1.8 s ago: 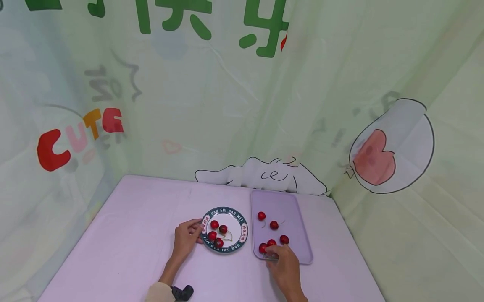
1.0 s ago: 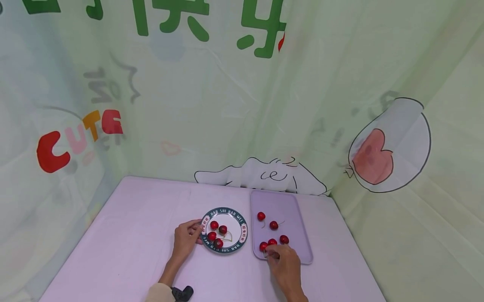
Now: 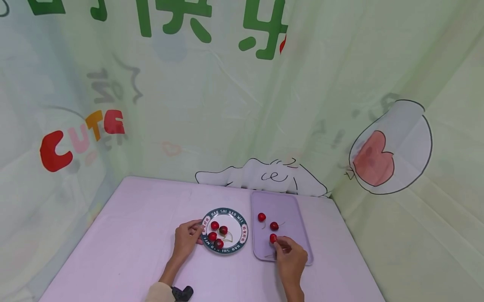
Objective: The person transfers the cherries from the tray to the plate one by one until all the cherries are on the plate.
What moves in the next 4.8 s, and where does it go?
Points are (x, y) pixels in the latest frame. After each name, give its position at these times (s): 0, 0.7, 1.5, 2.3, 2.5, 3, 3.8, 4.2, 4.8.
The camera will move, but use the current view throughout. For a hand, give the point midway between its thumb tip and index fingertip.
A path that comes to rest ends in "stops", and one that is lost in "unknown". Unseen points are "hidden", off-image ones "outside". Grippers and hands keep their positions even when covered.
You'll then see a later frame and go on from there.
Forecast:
pair of red cherries: (274, 240) (279, 240) (278, 241) (278, 243) (277, 243) (276, 242) (271, 239) (268, 239) (263, 239)
right hand: (287, 240) (296, 237) (300, 240) (300, 239) (299, 239) (298, 238) (293, 234) (290, 234) (285, 234)

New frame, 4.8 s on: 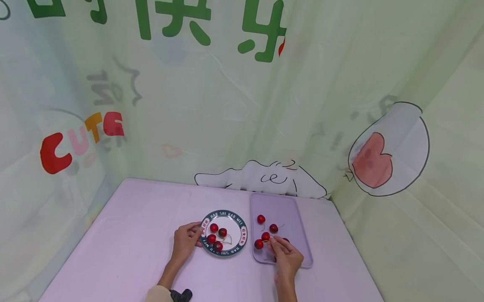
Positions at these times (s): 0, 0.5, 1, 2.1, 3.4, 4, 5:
pair of red cherries: (262, 241) (258, 240) (255, 240) (239, 241) (230, 241) stops
right hand: (284, 235) (281, 235) (278, 235) (262, 235) (252, 236) (252, 233) (251, 232)

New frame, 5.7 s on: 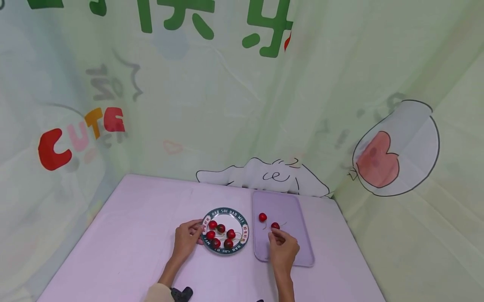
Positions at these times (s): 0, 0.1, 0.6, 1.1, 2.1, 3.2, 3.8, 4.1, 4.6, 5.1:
single red cherry: (286, 241) (286, 241) (286, 241) (286, 241) (286, 241) (287, 241) (289, 239) (288, 238) (284, 234) (280, 227)
right hand: (282, 231) (287, 233) (297, 239) (300, 243) (301, 249) (306, 247) (307, 247) (307, 246) (302, 242) (295, 236)

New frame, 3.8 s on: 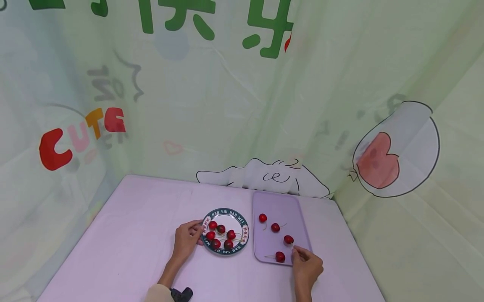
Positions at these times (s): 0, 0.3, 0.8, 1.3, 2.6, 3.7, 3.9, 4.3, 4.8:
single red cherry: (289, 240) (288, 239) (284, 235) (280, 228) (251, 224) (240, 226) (239, 228) stops
right hand: (307, 248) (307, 247) (302, 243) (295, 237) (269, 232) (258, 231) (257, 231) (255, 232) (252, 234)

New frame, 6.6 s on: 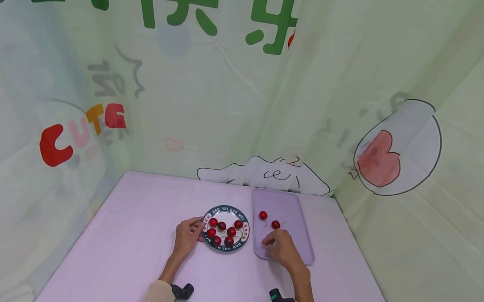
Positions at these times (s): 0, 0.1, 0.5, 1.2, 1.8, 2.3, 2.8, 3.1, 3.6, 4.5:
single red cherry: hidden hidden hidden hidden hidden (268, 244) (262, 243) (260, 241) (259, 239) (251, 234)
right hand: (276, 247) (277, 249) (277, 251) (276, 248) (278, 240) (280, 234) (280, 233) (280, 233) (281, 232) (274, 229)

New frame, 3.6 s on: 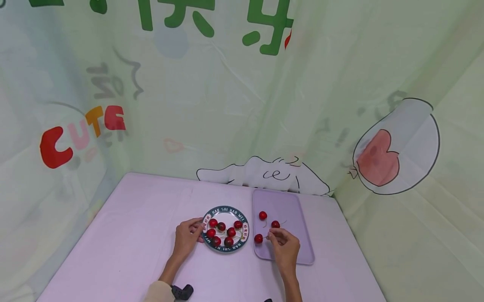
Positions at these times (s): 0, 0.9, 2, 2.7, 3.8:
single red cherry: (259, 239) (250, 234) (238, 228) (234, 224) (229, 224)
right hand: (280, 232) (273, 229) (263, 224) (257, 221) (249, 224)

